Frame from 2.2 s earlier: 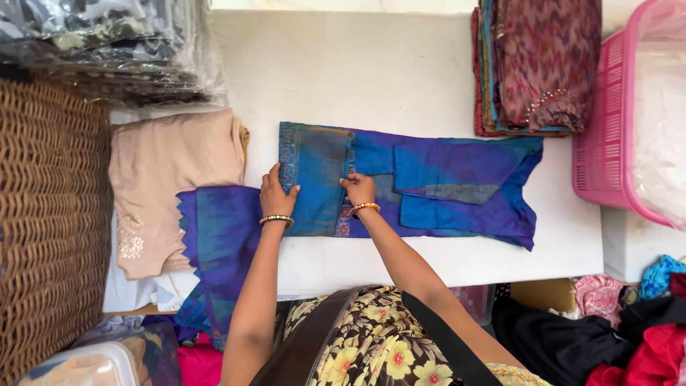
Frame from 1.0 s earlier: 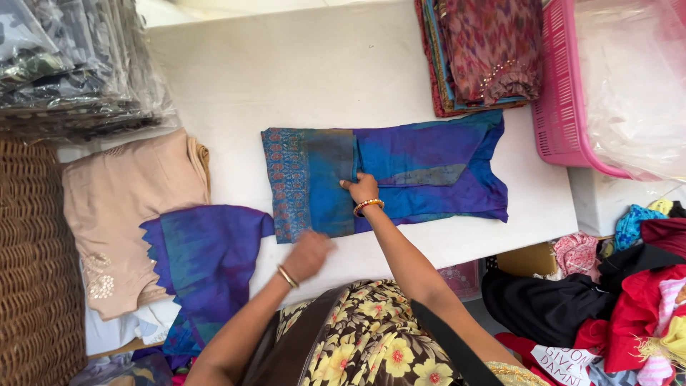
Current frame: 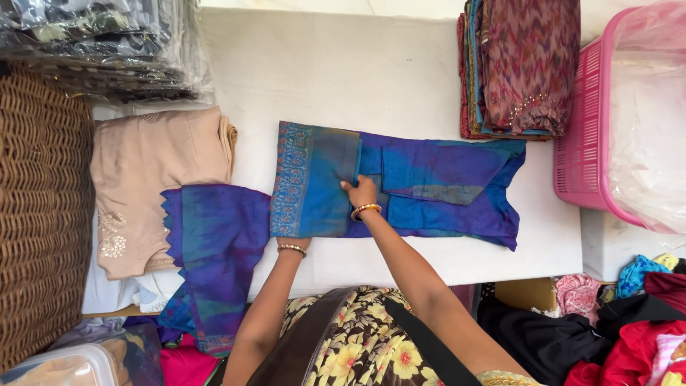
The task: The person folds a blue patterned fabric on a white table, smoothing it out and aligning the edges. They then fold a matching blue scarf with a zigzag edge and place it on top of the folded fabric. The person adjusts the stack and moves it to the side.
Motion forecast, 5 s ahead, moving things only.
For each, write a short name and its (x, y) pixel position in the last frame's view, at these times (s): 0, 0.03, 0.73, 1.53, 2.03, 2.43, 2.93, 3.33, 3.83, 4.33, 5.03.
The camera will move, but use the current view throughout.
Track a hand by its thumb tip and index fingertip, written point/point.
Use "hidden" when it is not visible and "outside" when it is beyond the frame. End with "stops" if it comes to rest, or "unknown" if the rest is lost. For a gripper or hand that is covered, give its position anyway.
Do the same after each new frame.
blue and purple embroidered tunic: (397, 186) (396, 185) (400, 185) (436, 181) (434, 180) (466, 185) (469, 190) (501, 197) (501, 116) (405, 155) (394, 156)
left hand: (318, 215)/(305, 198) (317, 216)/(304, 200) (292, 180)/(274, 165) (433, 158)/(434, 149) (436, 143)/(431, 134) (507, 146)/(510, 142) (499, 154)/(526, 158) (477, 139)/(486, 140) (424, 134)/(441, 129) (352, 208)/(355, 195) (361, 162)/(344, 161)
right hand: (342, 182)/(351, 179) (342, 184)/(352, 182) (352, 183)/(370, 168) (433, 203)/(424, 204) (432, 212)/(434, 212) (497, 219)/(499, 221) (489, 234)/(504, 228) (530, 232)/(539, 225) (557, 155)/(559, 154) (462, 213)/(464, 204) (431, 165)/(443, 161)

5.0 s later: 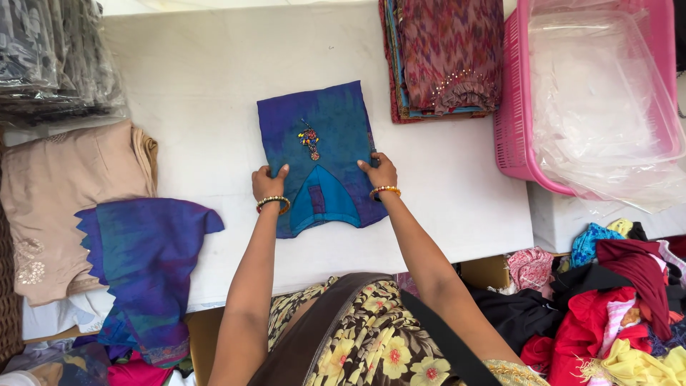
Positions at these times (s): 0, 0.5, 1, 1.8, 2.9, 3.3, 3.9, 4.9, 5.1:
blue and purple embroidered tunic: (319, 157) (317, 150) (317, 159) (322, 150) (318, 146) (319, 143) (324, 149) (318, 141) (319, 146)
left hand: (286, 167)/(270, 168) (281, 178)/(264, 168) (284, 196)/(282, 193) (288, 152)/(278, 156) (274, 167)/(265, 160) (276, 185)/(265, 171) (273, 107)/(256, 94) (288, 185)/(278, 188) (283, 185)/(279, 189)
right hand: (358, 162)/(372, 156) (375, 163)/(379, 158) (372, 183)/(375, 187) (364, 144)/(368, 141) (365, 155)/(374, 141) (375, 161)/(376, 164) (359, 96)/(371, 84) (364, 173)/(377, 171) (378, 169)/(382, 176)

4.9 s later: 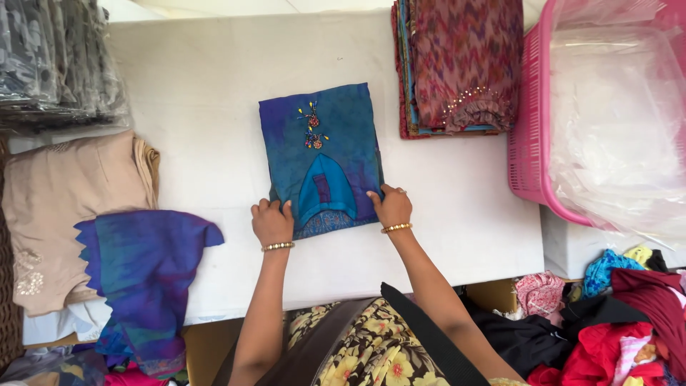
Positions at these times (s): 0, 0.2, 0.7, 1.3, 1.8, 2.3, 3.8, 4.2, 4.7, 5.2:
left hand: (289, 202)/(279, 204) (284, 202)/(280, 206) (287, 213)/(275, 203) (293, 183)/(276, 187) (292, 180)/(280, 176) (285, 203)/(266, 189) (297, 218)/(273, 187) (253, 121)/(259, 119) (265, 100)/(275, 117) (252, 98)/(266, 108)
right hand: (368, 193)/(381, 190) (383, 189)/(387, 196) (381, 197)/(389, 193) (366, 178)/(382, 163) (368, 168)/(375, 162) (370, 183)/(379, 184) (300, 219)/(300, 199) (384, 105)/(383, 100) (360, 85)/(361, 99) (368, 84)/(367, 95)

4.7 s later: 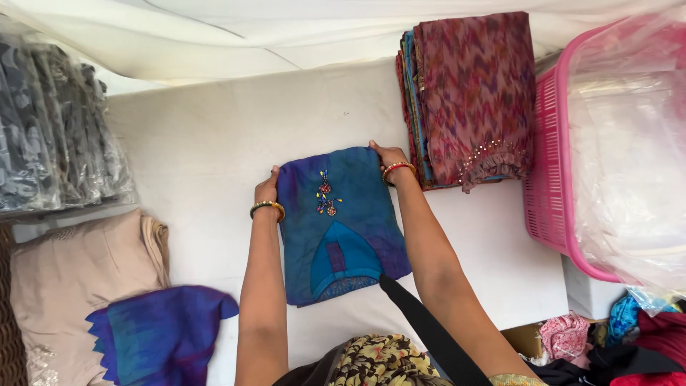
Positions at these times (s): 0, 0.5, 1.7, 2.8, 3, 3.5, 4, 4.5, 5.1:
blue and purple embroidered tunic: (340, 225) (336, 224) (335, 210) (342, 218) (339, 218) (339, 220) (339, 215) stops
left hand: (273, 164)/(283, 177) (260, 166)/(275, 174) (306, 260)/(297, 248) (337, 272)/(328, 245) (337, 274)/(326, 247) (325, 186)/(317, 160) (323, 177)/(312, 153) (286, 237)/(286, 229) (286, 219)/(283, 210)
right hand: (369, 141)/(372, 153) (378, 139)/(378, 150) (382, 240)/(399, 223) (368, 254)/(375, 227) (368, 256)/(378, 227) (348, 180)/(358, 148) (349, 170)/(358, 140) (403, 213)/(400, 203) (398, 197)/(396, 187)

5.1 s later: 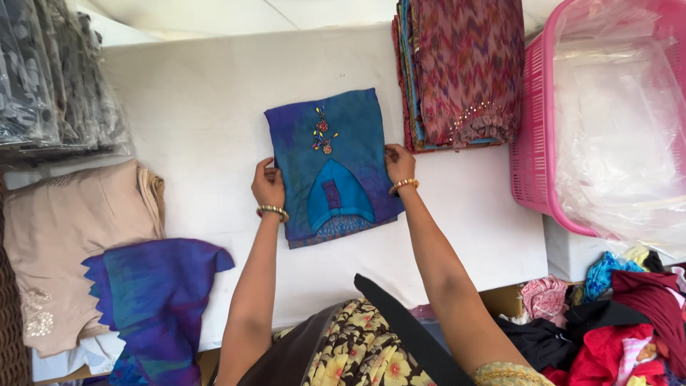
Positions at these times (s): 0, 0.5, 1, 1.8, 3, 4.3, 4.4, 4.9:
blue and purple embroidered tunic: (332, 167) (329, 162) (328, 167) (333, 170) (332, 166) (327, 122) (326, 115) (321, 120)
left hand: (278, 171)/(276, 163) (290, 212)/(281, 201) (294, 226)/(286, 221) (289, 246)/(283, 228) (315, 195)/(307, 194) (269, 58)/(303, 72) (286, 82)/(296, 83) (305, 185)/(313, 182)
right hand: (386, 155)/(385, 146) (385, 194)/(387, 197) (386, 201)/(395, 201) (403, 223)/(394, 212) (321, 218)/(330, 183) (399, 58)/(394, 65) (390, 83)/(388, 76) (364, 174)/(358, 174)

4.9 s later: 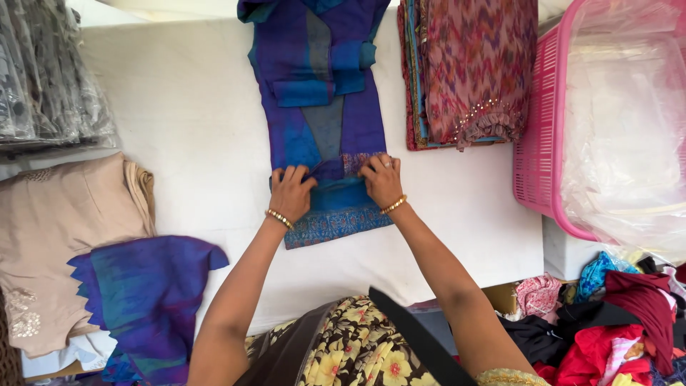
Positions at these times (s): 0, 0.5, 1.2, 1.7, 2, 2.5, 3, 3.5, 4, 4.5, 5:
blue and purple embroidered tunic: (325, 118) (323, 121) (324, 120) (323, 119) (323, 119) (322, 121) (323, 120) (324, 119) (319, 114) (312, 110) (317, 117)
left hand: (306, 185)/(314, 183) (345, 217)/(344, 193) (331, 198)/(330, 196) (329, 195)/(328, 192) (327, 176)/(329, 169) (330, 168)/(327, 161) (328, 165)/(324, 159) (360, 158)/(359, 145) (366, 154)/(364, 144) stops
right hand: (367, 175)/(361, 175) (371, 201)/(366, 203) (357, 169)/(349, 170) (330, 165)/(326, 162) (325, 158)/(323, 153) (359, 169)/(364, 155) (373, 160)/(376, 142) (371, 193)/(380, 174) (361, 182)/(386, 162) (374, 193)/(381, 189) (373, 166)/(379, 162)

